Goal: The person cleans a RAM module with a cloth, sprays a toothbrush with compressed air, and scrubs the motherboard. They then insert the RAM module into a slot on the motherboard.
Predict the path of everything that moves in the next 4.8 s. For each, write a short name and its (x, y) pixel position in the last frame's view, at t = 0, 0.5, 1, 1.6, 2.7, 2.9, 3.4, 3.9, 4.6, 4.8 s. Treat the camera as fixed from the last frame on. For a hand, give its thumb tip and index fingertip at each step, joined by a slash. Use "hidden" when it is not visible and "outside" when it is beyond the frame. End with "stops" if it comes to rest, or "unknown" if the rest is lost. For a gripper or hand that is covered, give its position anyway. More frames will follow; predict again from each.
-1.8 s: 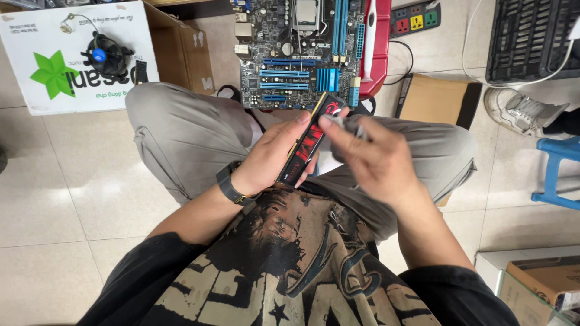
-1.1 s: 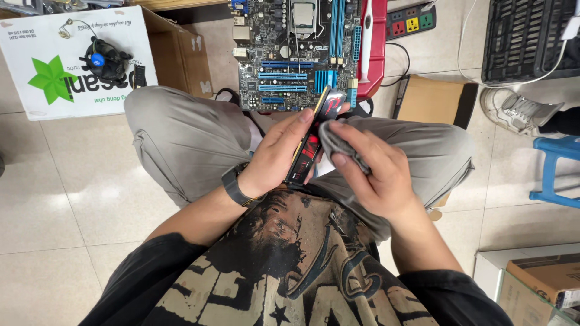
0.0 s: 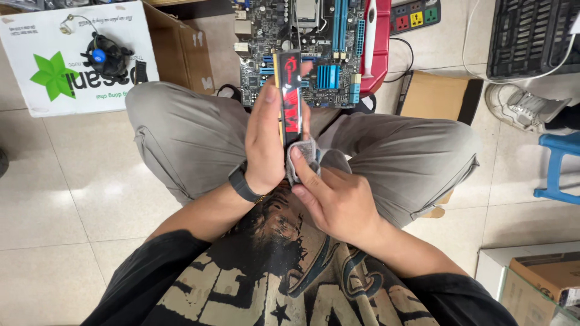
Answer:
black and red RAM module: (292, 107) (281, 108) (290, 110) (304, 115) (330, 150) (322, 138) (304, 119) (331, 148) (301, 119) (306, 118)
grey cleaning cloth: (310, 159) (306, 150) (312, 152) (313, 152) (354, 125) (344, 144) (329, 169) (351, 124) (328, 163) (331, 163)
left hand: (273, 98)/(312, 75) (262, 100)/(291, 71) (269, 103)/(300, 73) (290, 103)/(317, 78) (329, 125)/(326, 140) (318, 112)/(319, 131) (293, 87)/(298, 110) (330, 120)/(322, 141) (290, 88)/(296, 110) (294, 86)/(298, 109)
right hand: (301, 192)/(290, 155) (299, 187)/(300, 149) (305, 185)/(298, 145) (310, 185)/(298, 157) (356, 120)/(351, 121) (332, 135)/(330, 137) (315, 165)/(314, 167) (350, 116)/(346, 122) (313, 163)/(314, 164) (317, 161)/(319, 163)

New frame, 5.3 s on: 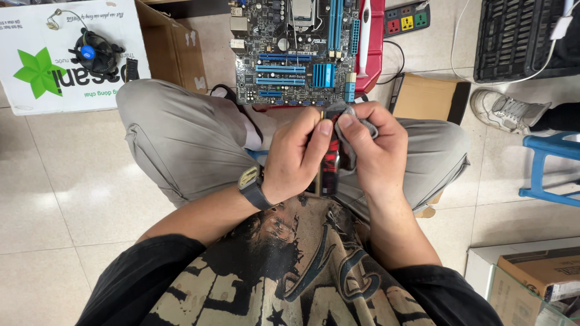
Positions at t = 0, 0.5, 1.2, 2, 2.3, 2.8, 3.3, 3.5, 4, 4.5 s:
black and red RAM module: (330, 152) (330, 145) (328, 162) (322, 152) (307, 136) (322, 136) (329, 130) (342, 135) (310, 186) (325, 159)
grey cleaning cloth: (348, 133) (359, 130) (348, 134) (342, 136) (357, 133) (340, 131) (349, 128) (368, 141) (343, 143) (359, 160)
blue plastic stool: (300, 163) (300, 163) (300, 163) (300, 163) (300, 163) (300, 163) (300, 163) (300, 163) (277, 165) (291, 186)
left hand: (328, 124)/(318, 147) (333, 124)/(330, 139) (323, 158)/(317, 166) (321, 149)/(318, 161) (309, 130)/(312, 144) (320, 136)/(317, 147) (328, 129)/(330, 140) (315, 135)/(324, 143) (301, 183)/(287, 178) (298, 178)/(292, 178)
right hand: (346, 121)/(345, 127) (355, 121)/(356, 126) (348, 140)/(348, 138) (337, 145)/(338, 140) (370, 120)/(365, 120) (340, 126)/(336, 126) (348, 122)/(343, 123) (387, 111)/(379, 117) (375, 131)/(364, 129) (384, 123)/(373, 130)

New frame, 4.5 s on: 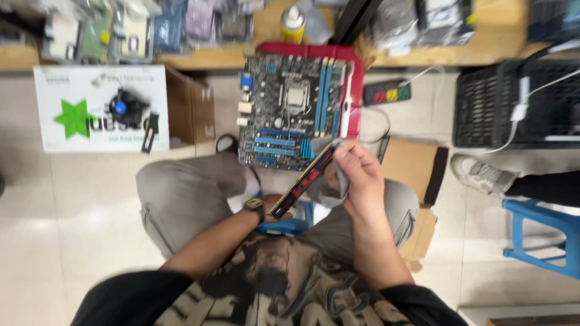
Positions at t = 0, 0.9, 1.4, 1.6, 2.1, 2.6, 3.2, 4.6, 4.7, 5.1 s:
black and red RAM module: (304, 180) (314, 151) (296, 85) (296, 83) (292, 82) (292, 87) (297, 92) (299, 82) (294, 78) (298, 83)
grey cleaning cloth: (330, 179) (338, 166) (321, 123) (322, 109) (321, 114) (320, 117) (318, 117) (316, 112) (314, 110) (320, 109)
blue plastic stool: (286, 219) (291, 207) stops
left hand: (292, 212)/(288, 213) (308, 207)/(298, 172) (313, 67)/(311, 82) (308, 60)/(309, 75) (305, 66)/(304, 79) (307, 80)/(304, 92) (312, 76)/(312, 88) (298, 58)/(299, 73) (292, 53)/(294, 68) (299, 56)/(299, 66)
right hand: (343, 151)/(337, 157) (349, 135)/(345, 139) (327, 47)/(324, 64) (334, 38)/(326, 55) (319, 51)/(315, 67) (315, 66)/(316, 81) (328, 70)/(323, 83) (313, 81)/(313, 81) (303, 86)/(303, 86) (327, 71)/(322, 71)

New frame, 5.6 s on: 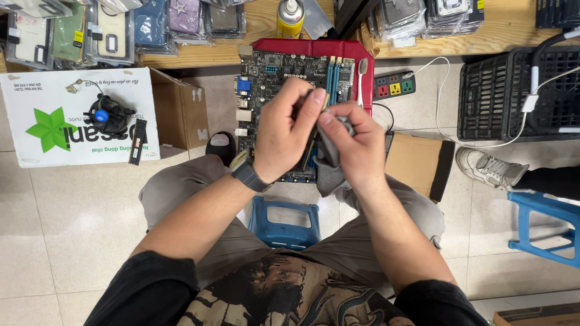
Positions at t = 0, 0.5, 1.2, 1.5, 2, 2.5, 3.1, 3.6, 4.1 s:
black and red RAM module: (311, 136) (313, 145) (293, 107) (298, 109) (289, 75) (325, 105) (300, 80) (287, 75) (333, 121)
grey cleaning cloth: (329, 161) (333, 162) (317, 156) (320, 159) (315, 160) (339, 154) (312, 158) (318, 173) (318, 173)
left hand: (317, 98)/(321, 107) (328, 105)/(330, 117) (291, 72)/(284, 93) (299, 79)/(295, 94) (290, 78)/(286, 99) (325, 106)/(313, 121) (302, 79)/(295, 98) (288, 71)/(276, 91) (337, 121)/(322, 127)
right hand: (328, 119)/(326, 118) (346, 107)/(341, 106) (307, 137)/(303, 123) (308, 135)/(309, 125) (302, 139)/(305, 139) (355, 106)/(353, 105) (305, 145)/(304, 139) (292, 156)/(297, 130) (347, 119)/(352, 130)

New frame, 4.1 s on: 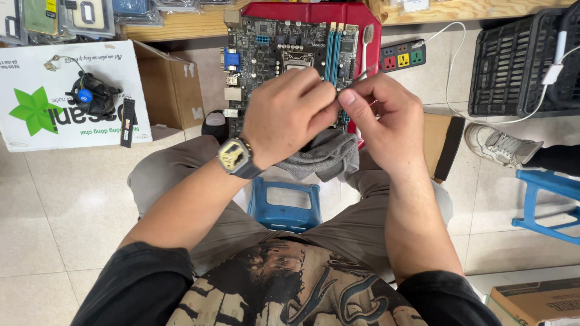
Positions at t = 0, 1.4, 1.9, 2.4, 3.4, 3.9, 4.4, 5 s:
black and red RAM module: (333, 98) (277, 70) (277, 70) (277, 70) hidden hidden hidden hidden
white toothbrush: (364, 63) (399, 55) (449, 25) (495, 11) (411, 92) (439, 105) (411, 127) (426, 92)
yellow spray can: outside outside outside outside (384, 188) (390, 176) (386, 132) (431, 212)
right hand: (349, 95)/(354, 108) (404, 68)/(407, 62) (435, 48)/(439, 44) (454, 52)/(456, 48) (372, 110)/(378, 95) (359, 157)/(366, 109) (319, 142)/(371, 117) (389, 109)/(372, 86)

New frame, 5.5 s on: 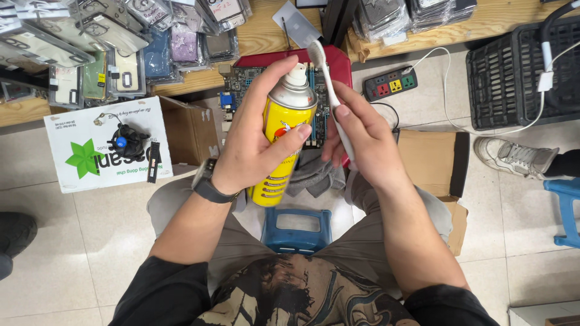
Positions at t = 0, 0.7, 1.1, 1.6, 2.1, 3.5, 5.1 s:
white toothbrush: (333, 103) (324, 118) (323, 119) (324, 119) (322, 119) (375, 80) (354, 89)
yellow spray can: (283, 138) (274, 130) (275, 132) (275, 133) (270, 130) hidden (254, 41)
left hand: (306, 130)/(294, 69) (300, 117)/(291, 68) (299, 121)/(292, 73) (299, 120)/(292, 75) (295, 117)/(286, 71) unknown
right hand: (341, 114)/(328, 89) (330, 133)/(314, 112) (329, 133)/(316, 113) (327, 133)/(315, 112) (327, 134)/(313, 115) (375, 96)/(366, 77) (362, 99)/(358, 85)

